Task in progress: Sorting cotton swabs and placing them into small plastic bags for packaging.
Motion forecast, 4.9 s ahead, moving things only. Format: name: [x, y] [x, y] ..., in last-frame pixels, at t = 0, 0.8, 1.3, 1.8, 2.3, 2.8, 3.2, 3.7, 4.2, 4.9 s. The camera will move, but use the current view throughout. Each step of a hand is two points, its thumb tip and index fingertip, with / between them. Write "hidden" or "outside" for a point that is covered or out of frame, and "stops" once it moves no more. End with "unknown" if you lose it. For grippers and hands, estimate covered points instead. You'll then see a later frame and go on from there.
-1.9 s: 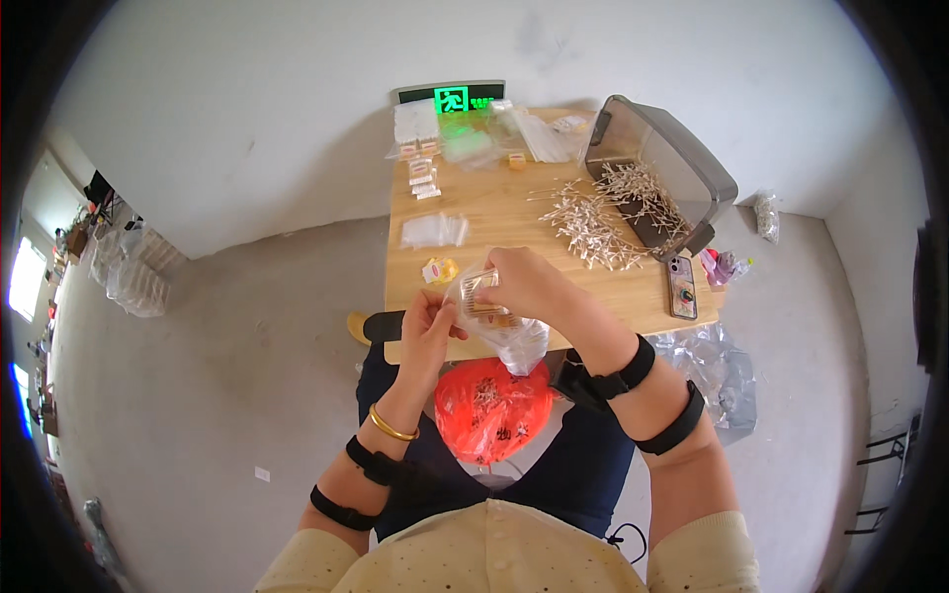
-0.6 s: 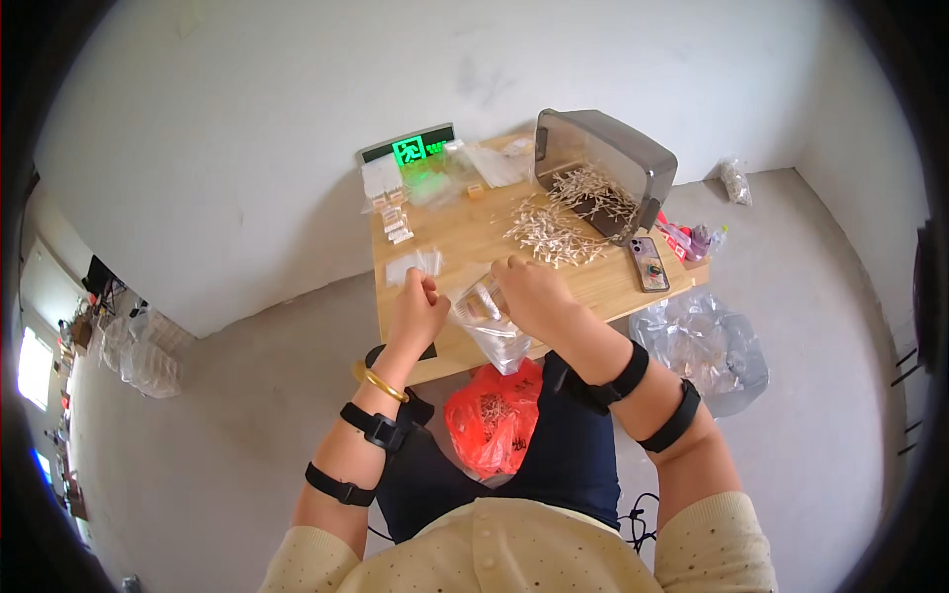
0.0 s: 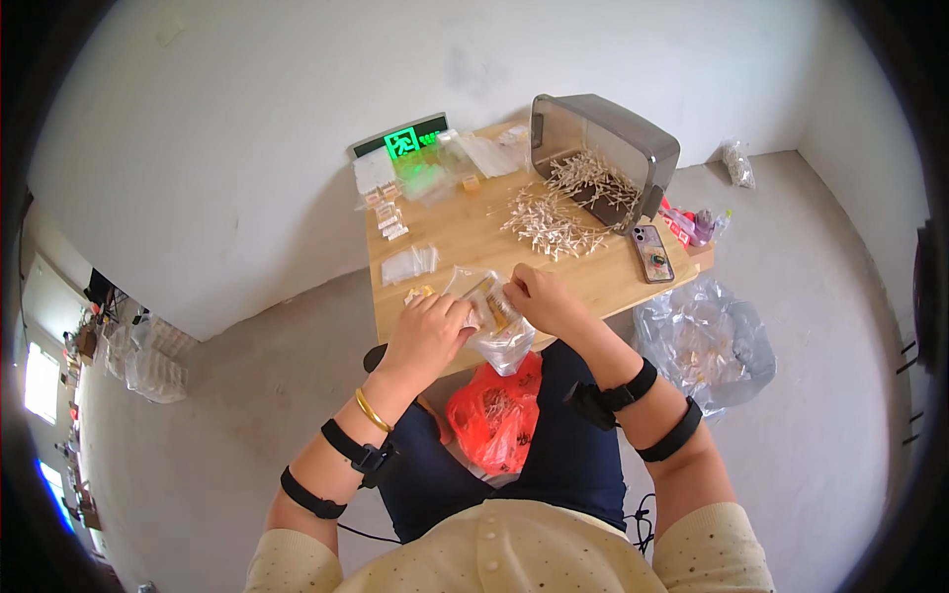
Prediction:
large clear plastic bag of cotton swab packets: [494, 320] [504, 327] [502, 333] [467, 331] [464, 326] [457, 326] [464, 327] [468, 330] [474, 341] [471, 322]
left hand: [468, 334]/[470, 306] [491, 322]/[492, 302] [501, 325]/[500, 311] [458, 310]/[465, 308] [419, 304]/[424, 296] [431, 321]/[427, 307] [449, 322]/[453, 290] [464, 320]/[465, 294] [461, 322]/[468, 304] [394, 328]/[416, 326]
right hand: [505, 286]/[515, 287] [511, 303]/[522, 309] [509, 306]/[509, 312] [446, 301]/[445, 299] [422, 299]/[426, 306] [488, 321]/[492, 296] [477, 322]/[477, 288] [489, 317]/[484, 290] [471, 285]/[475, 297] [445, 309]/[447, 300]

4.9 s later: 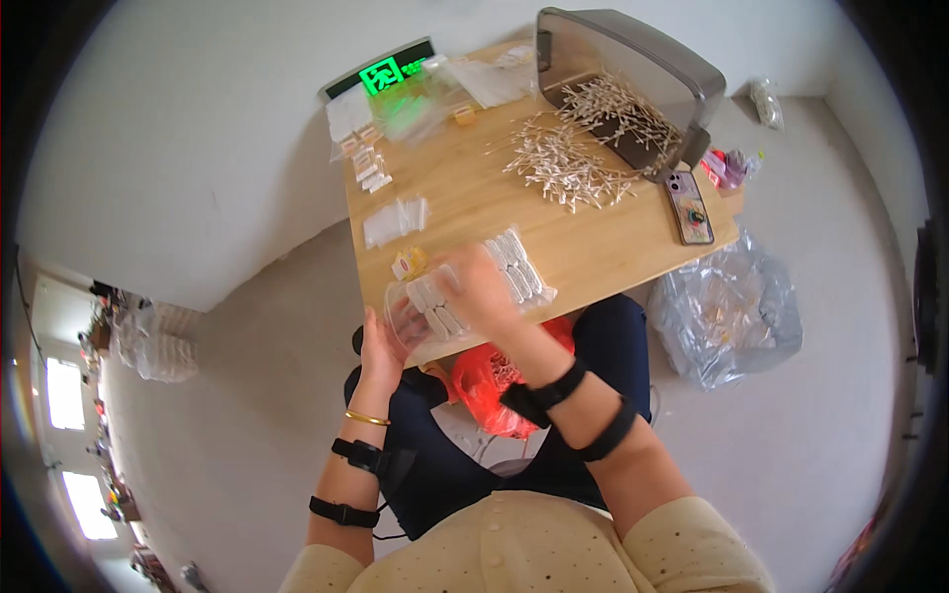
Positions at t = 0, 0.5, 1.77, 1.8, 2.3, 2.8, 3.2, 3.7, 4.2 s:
large clear plastic bag of cotton swab packets: [472, 291] [474, 288] [490, 282] stops
left hand: [380, 305]/[408, 296] [427, 294]/[432, 297] [435, 289]/[443, 288] [435, 289]/[443, 288] [437, 291]/[441, 303] [436, 293]/[439, 305] [436, 293]/[439, 300] [439, 293]/[442, 300] [444, 292]/[445, 299]
right hand: [438, 280]/[441, 266] [520, 241]/[512, 223] [435, 308]/[438, 257] [437, 305]/[440, 254] [563, 270]/[555, 244] [546, 292]/[540, 256] [538, 297]/[529, 256] [521, 293]/[508, 258] [510, 299]/[501, 266]

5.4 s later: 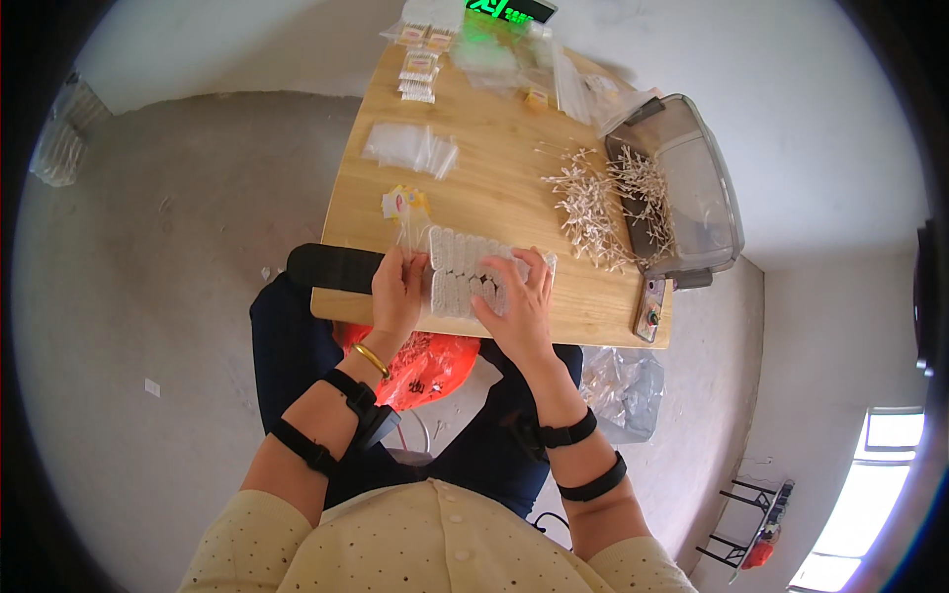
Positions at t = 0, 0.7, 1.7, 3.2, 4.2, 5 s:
right hand: [476, 301]/[489, 264] [462, 300]/[475, 262] [528, 289]/[538, 260] [508, 307]/[519, 278] [481, 299]/[494, 268] [468, 298]/[484, 266]

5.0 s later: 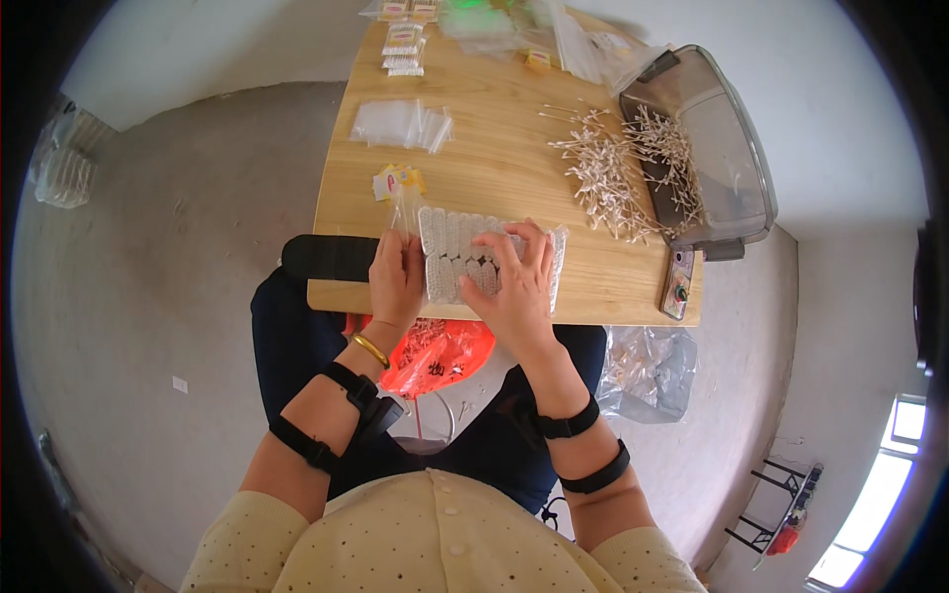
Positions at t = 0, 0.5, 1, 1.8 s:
left hand: [417, 241]/[411, 250] [417, 241]/[410, 250] [418, 242]/[411, 251] [411, 239]/[405, 229]
right hand: [470, 279]/[484, 243] [457, 280]/[469, 239] [463, 279]/[475, 239] [498, 316]/[503, 289]

